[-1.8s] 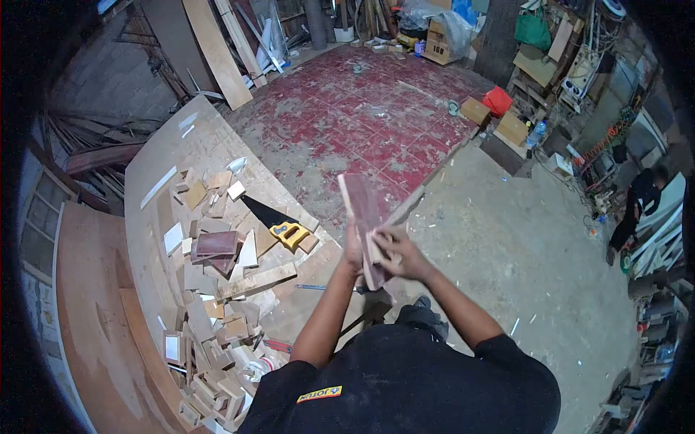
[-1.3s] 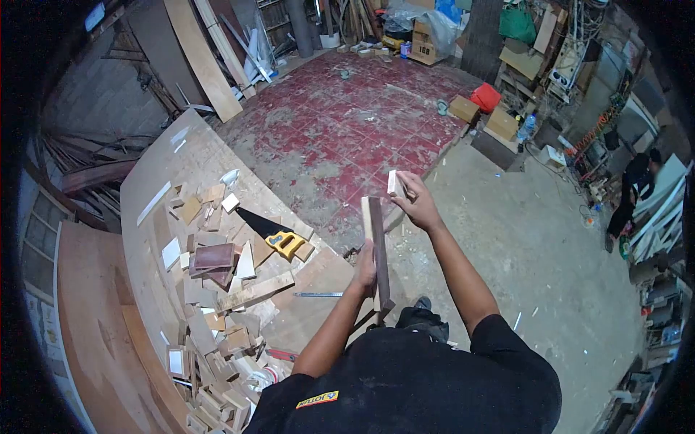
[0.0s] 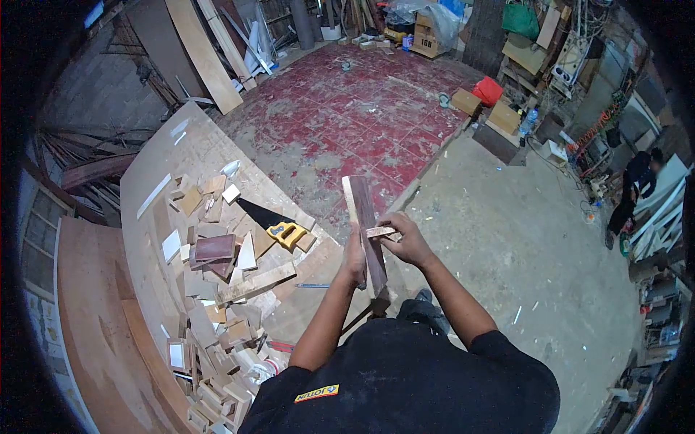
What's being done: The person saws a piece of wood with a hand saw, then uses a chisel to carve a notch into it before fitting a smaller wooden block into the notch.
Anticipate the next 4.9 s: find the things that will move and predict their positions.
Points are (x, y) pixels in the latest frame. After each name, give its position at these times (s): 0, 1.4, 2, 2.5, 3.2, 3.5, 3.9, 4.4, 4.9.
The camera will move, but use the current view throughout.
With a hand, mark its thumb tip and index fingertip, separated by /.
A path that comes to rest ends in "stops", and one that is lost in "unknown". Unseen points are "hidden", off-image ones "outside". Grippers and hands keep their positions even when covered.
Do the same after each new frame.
small square wooden block: (380, 233) (385, 230) (378, 247) (375, 245) (385, 233) (388, 243) (397, 206) (386, 245) (382, 243)
left hand: (351, 222)/(377, 226) (353, 221)/(378, 230) (358, 220)/(368, 224) (351, 218)/(373, 228) (356, 223)/(380, 230) (371, 229)/(378, 234) (372, 230)/(383, 234) (373, 232)/(378, 222) (356, 226)/(370, 231)
right hand: (379, 239)/(381, 224) (387, 237)/(386, 222) (382, 254)/(376, 244) (378, 251)/(376, 234) (380, 237)/(388, 226) (381, 247)/(381, 233) (388, 206)/(397, 204) (382, 249)/(378, 238) (374, 243)/(381, 237)

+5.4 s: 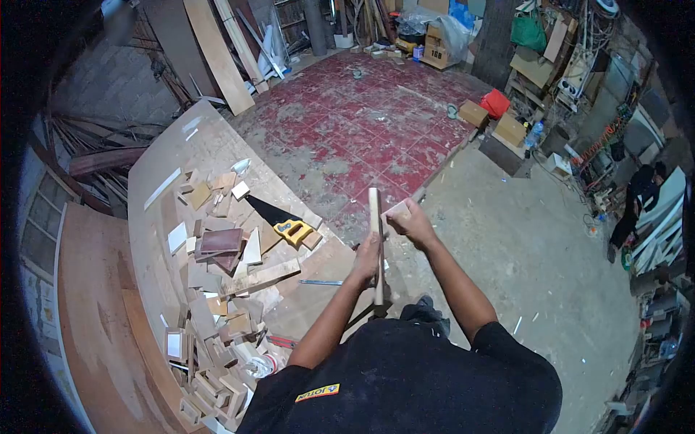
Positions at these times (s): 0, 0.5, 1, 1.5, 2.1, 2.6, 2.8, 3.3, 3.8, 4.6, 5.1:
long sanding board with maroon sandpaper: (378, 245) (362, 232) (378, 241) (368, 239) (364, 238) (368, 239) (348, 226) (355, 232) (383, 256) (365, 236) (364, 226)
small square wooden block: (396, 215) (385, 248) (400, 243) (381, 248) (373, 242) (376, 228) (367, 261) (368, 246) (401, 196) (391, 224) (391, 232)
left hand: (378, 234)/(383, 230) (355, 219)/(370, 226) (389, 234)/(386, 231) (352, 223)/(384, 230) (343, 222)/(375, 221) (349, 225)/(381, 228) (330, 217)/(370, 219) (343, 223)/(373, 229) (376, 244)/(384, 250) (370, 226)/(373, 223) (379, 218)/(353, 203)
right hand: (389, 215)/(396, 214) (381, 247)/(384, 240) (398, 246)/(394, 232) (387, 262)/(382, 232) (379, 256)/(371, 230) (375, 243)/(378, 216) (367, 274)/(365, 248) (366, 253)/(369, 235) (407, 192)/(401, 184) (406, 218)/(388, 204) (403, 224)/(382, 215)

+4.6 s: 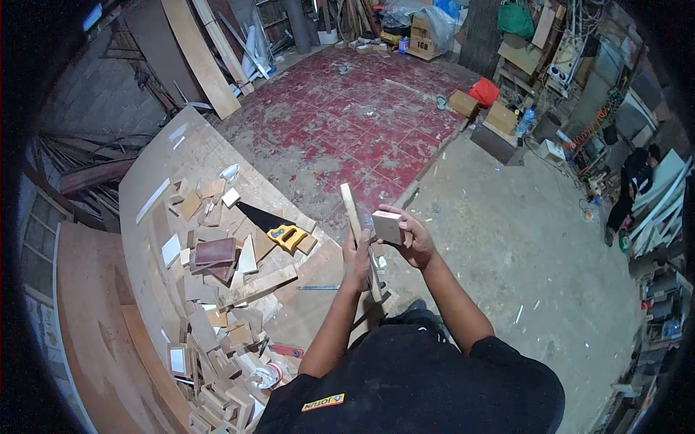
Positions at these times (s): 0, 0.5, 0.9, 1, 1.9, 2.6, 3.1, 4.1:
long sanding board with maroon sandpaper: (362, 241) (359, 231) (357, 233) (352, 231) (356, 248) (358, 248) (359, 251) (356, 246)
small square wooden block: (388, 228) (388, 236) (386, 237) (385, 238) (389, 232) (382, 235) (376, 238) (379, 250)
left hand: (366, 231)/(368, 227) (375, 223)/(346, 207) (370, 225)/(343, 210) (363, 222)/(340, 210) (367, 244)/(347, 228) (371, 244)/(351, 226) (346, 240)/(369, 240) (352, 235)/(364, 247)
right hand: (403, 222)/(384, 207) (400, 228)/(378, 219) (401, 228)/(379, 222) (400, 229)/(378, 223) (405, 221)/(383, 221) (395, 231)/(391, 223) (372, 255)/(390, 230) (377, 247)/(390, 232)

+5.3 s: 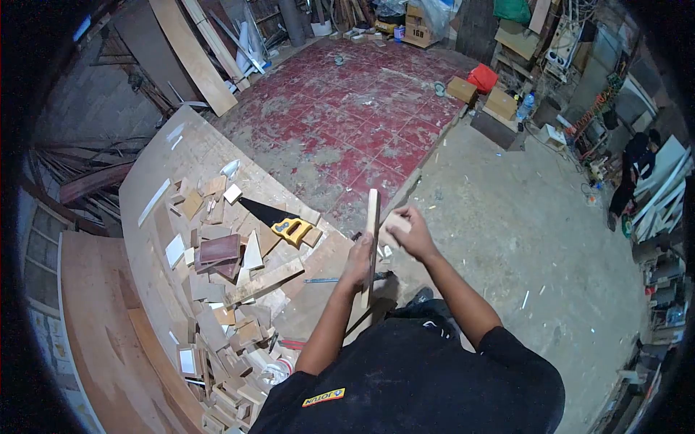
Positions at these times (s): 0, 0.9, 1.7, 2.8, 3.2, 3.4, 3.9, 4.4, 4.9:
long sanding board with maroon sandpaper: (370, 246) (374, 249) (374, 250) (345, 234) (365, 241) (366, 236) (366, 239) (349, 231) (370, 238)
small square wooden block: (395, 229) (402, 221) (399, 221) (372, 262) (389, 218) (383, 228) (389, 224) (370, 262) (386, 226)
left hand: (368, 234)/(377, 243) (374, 235)/(381, 242) (372, 232)/(381, 238) (337, 218)/(351, 232) (368, 227)/(377, 230) (359, 220)/(374, 221) (360, 225)/(375, 228) (342, 216)/(355, 227) (365, 223)/(381, 225)
right hand: (386, 230)/(392, 217) (394, 218)/(400, 209) (391, 218)/(401, 209) (368, 256)/(374, 245) (385, 211)/(391, 202) (383, 221)/(394, 212) (385, 217)/(390, 207) (366, 257)/(366, 245) (389, 218)/(397, 208)

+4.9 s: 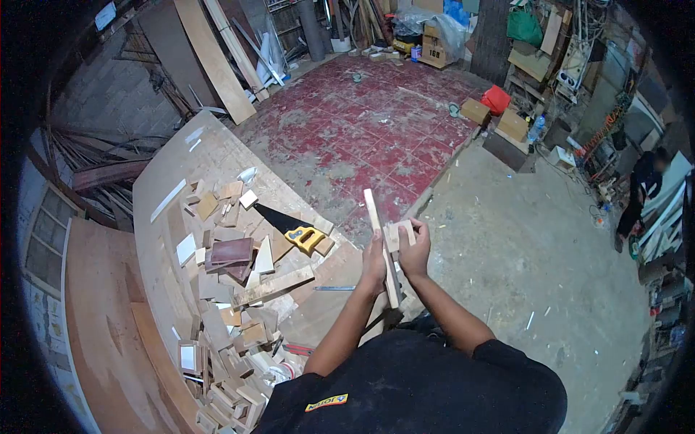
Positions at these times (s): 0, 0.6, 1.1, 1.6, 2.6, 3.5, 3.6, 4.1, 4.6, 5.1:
long sanding board with maroon sandpaper: (382, 246) (382, 248) (373, 241) (366, 237) (379, 244) (377, 246) (375, 246) (377, 249) (380, 250) (389, 251)
small square wooden block: (399, 235) (404, 230) (390, 258) (387, 260) (405, 244) (397, 248) (397, 249) (398, 249) (398, 245) (408, 234)
left hand: (378, 232)/(394, 235) (378, 233)/(390, 241) (370, 227)/(380, 240) (360, 223)/(374, 233) (385, 235)/(388, 235) (383, 236)/(386, 238) (380, 235)/(384, 241) (373, 236)/(385, 242) (373, 237)/(390, 244) (384, 239)/(396, 250)
right hand: (402, 228)/(409, 219) (404, 218)/(410, 214) (385, 251)/(389, 246) (395, 246)/(401, 243) (411, 236)/(417, 227) (398, 246)/(394, 236) (404, 243)/(399, 232) (409, 243)/(411, 233) (402, 242)/(407, 226) (407, 229)/(421, 219)

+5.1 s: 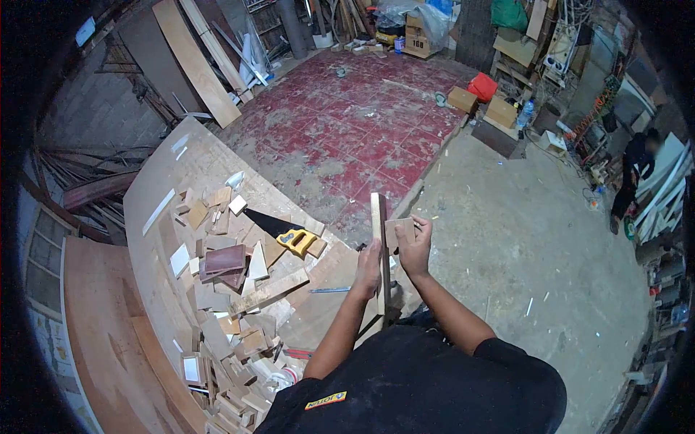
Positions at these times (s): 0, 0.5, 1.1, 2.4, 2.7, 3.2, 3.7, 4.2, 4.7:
long sanding board with maroon sandpaper: (381, 252) (376, 252) (367, 249) (367, 243) (367, 239) (370, 240) (371, 241) (379, 247) (369, 243)
small square wooden block: (400, 233) (393, 234) (386, 247) (387, 253) (384, 258) (389, 241) (387, 254) (398, 230) (387, 257)
left hand: (375, 240)/(389, 250) (370, 238)/(384, 249) (357, 235)/(377, 240) (357, 225)/(375, 234) (357, 226)/(374, 231) (360, 222)/(381, 229) (368, 228)/(379, 242) (375, 229)/(389, 240) (362, 228)/(376, 236)
right hand: (399, 228)/(413, 217) (390, 229)/(406, 217) (383, 245)/(396, 233) (389, 246)/(397, 237) (380, 250)/(383, 241) (390, 236)/(400, 228) (379, 250)/(380, 244) (404, 218)/(410, 212) (382, 251)/(383, 244)

